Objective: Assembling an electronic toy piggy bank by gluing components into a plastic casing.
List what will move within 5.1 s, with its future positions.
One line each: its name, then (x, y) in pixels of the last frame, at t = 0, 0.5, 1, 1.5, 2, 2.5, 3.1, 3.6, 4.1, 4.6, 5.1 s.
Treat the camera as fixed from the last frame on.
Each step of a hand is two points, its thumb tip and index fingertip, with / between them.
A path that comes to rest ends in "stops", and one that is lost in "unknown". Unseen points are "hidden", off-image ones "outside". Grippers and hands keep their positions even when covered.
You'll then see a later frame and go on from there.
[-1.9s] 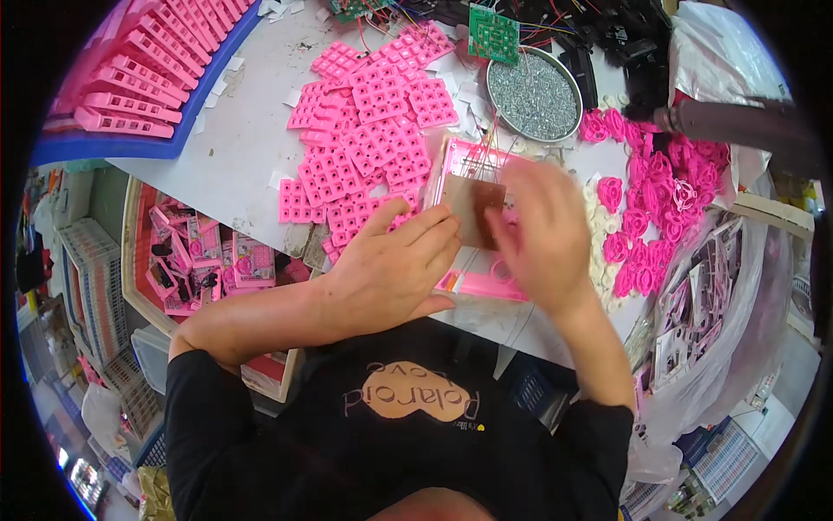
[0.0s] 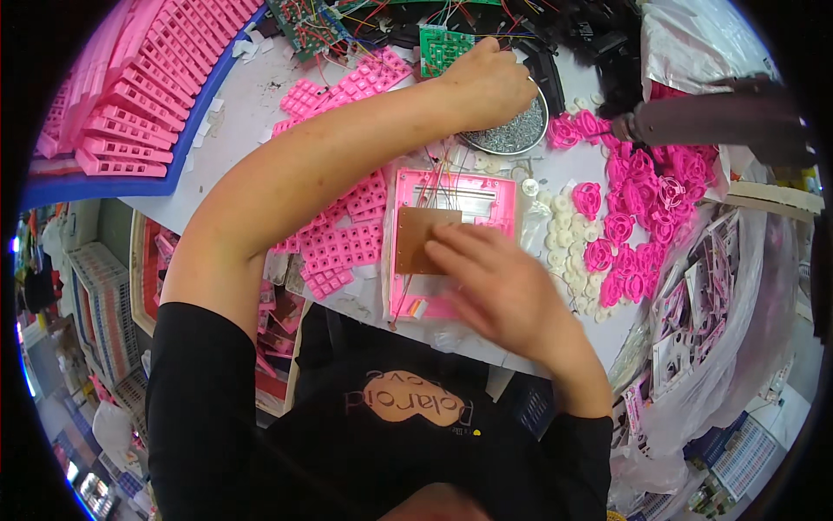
gray electric screwdriver: (709, 120) (712, 189) (673, 313) (643, 376) (641, 360) (606, 244) (574, 239) (601, 330) (551, 330) (601, 326) (575, 231)
left hand: (519, 104)/(508, 95) (522, 92)/(512, 85) (440, 283)/(448, 272) (437, 303)/(443, 290) (441, 304)/(445, 294) (399, 250)/(392, 258) (438, 263)/(438, 257) (425, 280)/(432, 272) (393, 260)/(378, 264) (417, 284)/(414, 276) (386, 260)/(375, 245)
right hand: (459, 288)/(446, 247) (689, 179)/(683, 118) (604, 316)/(650, 225) (546, 416)/(613, 343) (526, 365)/(586, 300) (495, 216)/(531, 185) (455, 224)/(483, 195) (461, 337)/(500, 283) (405, 303)/(442, 279) (440, 344)/(466, 294) (411, 208)/(441, 187)

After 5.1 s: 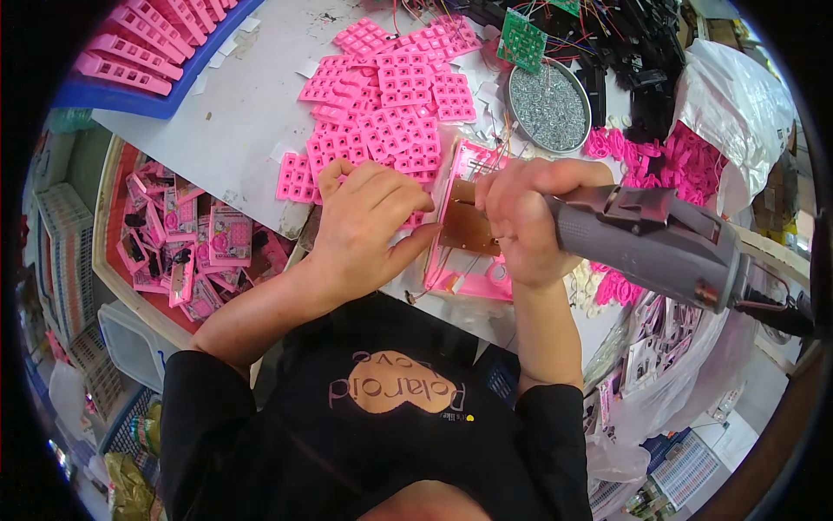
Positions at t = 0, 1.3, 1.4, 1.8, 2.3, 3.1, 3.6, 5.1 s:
gray electric screwdriver: (625, 237) (768, 231) stops
small copper-colored wired component: (453, 283) hidden hidden (477, 243) (472, 243) (474, 243) (466, 251) (447, 265)
left hand: (426, 227)/(425, 210) (447, 260)/(453, 252) (446, 256)/(454, 249) (448, 251)/(463, 225) (452, 255)/(455, 248) (451, 256)/(454, 252) (448, 253)/(457, 248) (417, 289)/(414, 223)
right hand: (508, 183)/(543, 172) (472, 250)/(473, 240) (475, 251)/(476, 236) (484, 244)/(488, 230) (486, 243)/(495, 227) (479, 251)/(490, 238) (472, 264)/(485, 255) (461, 296)/(455, 267)

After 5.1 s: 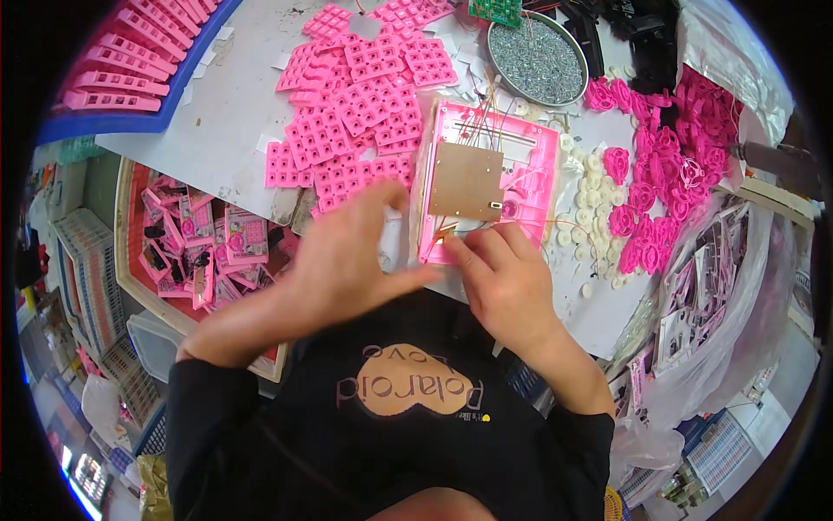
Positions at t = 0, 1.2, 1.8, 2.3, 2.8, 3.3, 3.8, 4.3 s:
left hand: (417, 266)/(403, 195) (444, 222)/(455, 208) (485, 252)/(496, 229) (468, 270)/(474, 261) (459, 278)/(502, 270) (455, 274)/(511, 266) (456, 271)/(495, 262) (466, 232)/(485, 218)
right hand: (466, 270)/(455, 239) (476, 273)/(462, 235) (522, 254)/(530, 239) (513, 274)/(516, 264) (511, 275)/(516, 252) (595, 218)/(594, 208) (587, 227)/(589, 215) (516, 206)/(524, 202)

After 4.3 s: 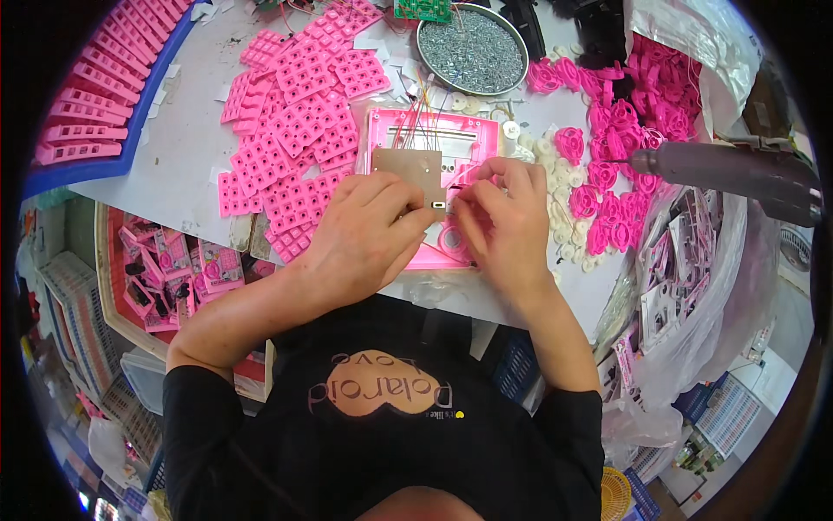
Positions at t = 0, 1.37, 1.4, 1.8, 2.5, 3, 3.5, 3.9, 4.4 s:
gray electric screwdriver: (722, 169) (676, 101) (676, 109) (686, 147) (659, 308) (598, 244) (717, 162) (736, 92) (736, 92)
left hand: (415, 235)/(431, 218) (477, 56)/(469, 50) (481, 56)/(470, 51) (497, 79)/(482, 72) (447, 247)/(453, 229) (437, 236)/(440, 220) (416, 203)/(424, 175) (409, 132)/(401, 106) (415, 132)/(410, 120)
right hand: (465, 202)/(472, 196) (632, 79)/(627, 35) (632, 85)/(628, 41) (643, 134)/(644, 60) (592, 331)/(634, 267) (490, 223)/(521, 201) (564, 141)/(610, 98) (433, 134)/(455, 130) (427, 185)/(418, 173)

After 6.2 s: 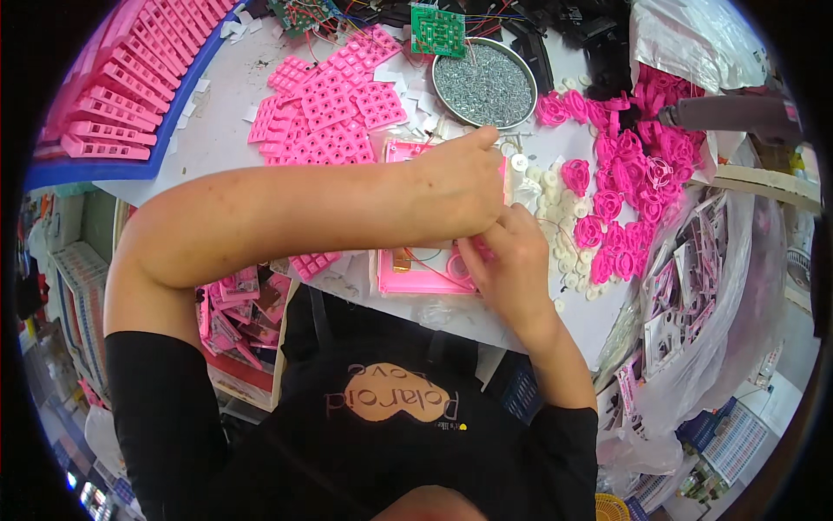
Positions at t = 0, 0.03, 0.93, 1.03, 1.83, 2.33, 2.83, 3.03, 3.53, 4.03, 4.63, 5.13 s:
black plastic mechanism: hidden hidden hidden hidden hidden hidden hidden hidden hidden hidden (642, 135) (477, 231)
left hand: (454, 212)/(452, 206) (453, 213)/(451, 207) (451, 173)/(448, 164) (450, 173)/(449, 164) (457, 158)/(455, 150) (423, 156)/(414, 147) (426, 172)/(425, 165) (428, 180)/(428, 173) (423, 195)/(426, 186) (407, 196)/(408, 188) (404, 209)/(414, 198) (409, 197)/(410, 188)
right hand: (465, 235)/(470, 227) (465, 236)/(470, 227) (474, 208)/(472, 194) (477, 226)/(468, 208) (472, 220)/(457, 186) (475, 235)/(460, 207) (455, 180)/(451, 162) (449, 206)/(446, 153) (496, 213)/(488, 168) (589, 172)/(590, 155) (654, 164)/(665, 152) (530, 231)/(513, 205)

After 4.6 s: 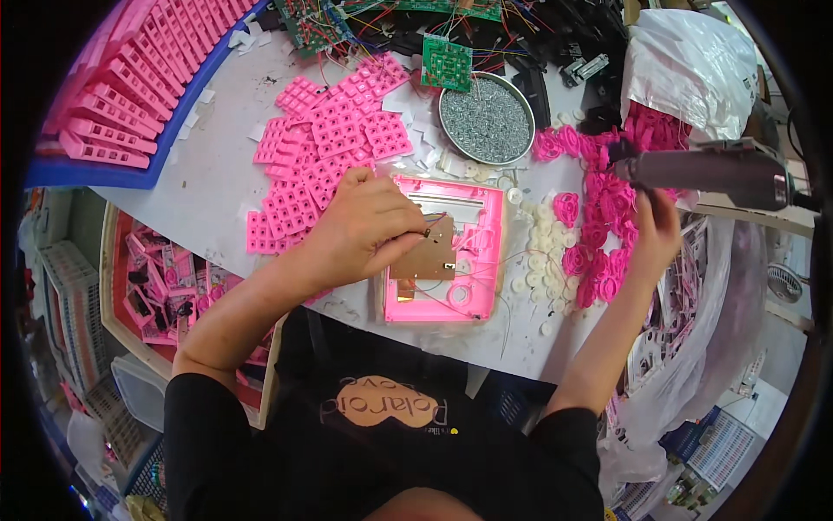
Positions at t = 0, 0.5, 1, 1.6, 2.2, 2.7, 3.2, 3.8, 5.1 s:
gray electric screwdriver: (705, 173) (705, 173) (705, 173) (705, 173) (705, 173) (705, 173) (705, 173) (705, 173) (692, 195)
black plastic mechanism: (630, 169) (476, 260) (433, 246) (444, 229) (453, 236) (444, 247) (438, 247) stops
left hand: (407, 238)/(418, 229) (414, 227)/(415, 219) (416, 219)/(418, 211) (412, 221)/(414, 213) (417, 229)/(420, 221) (409, 242)/(415, 228) (417, 237)/(414, 224) (434, 227)/(423, 216) (473, 134)/(471, 124)
right hand: (640, 197)/(651, 185) (526, 264)/(512, 240) (435, 293)/(445, 254) (492, 237)/(505, 213) (476, 250)/(464, 203) (455, 268)/(448, 222) (449, 265)/(445, 231) (452, 263)/(450, 241) (666, 179)/(660, 133)

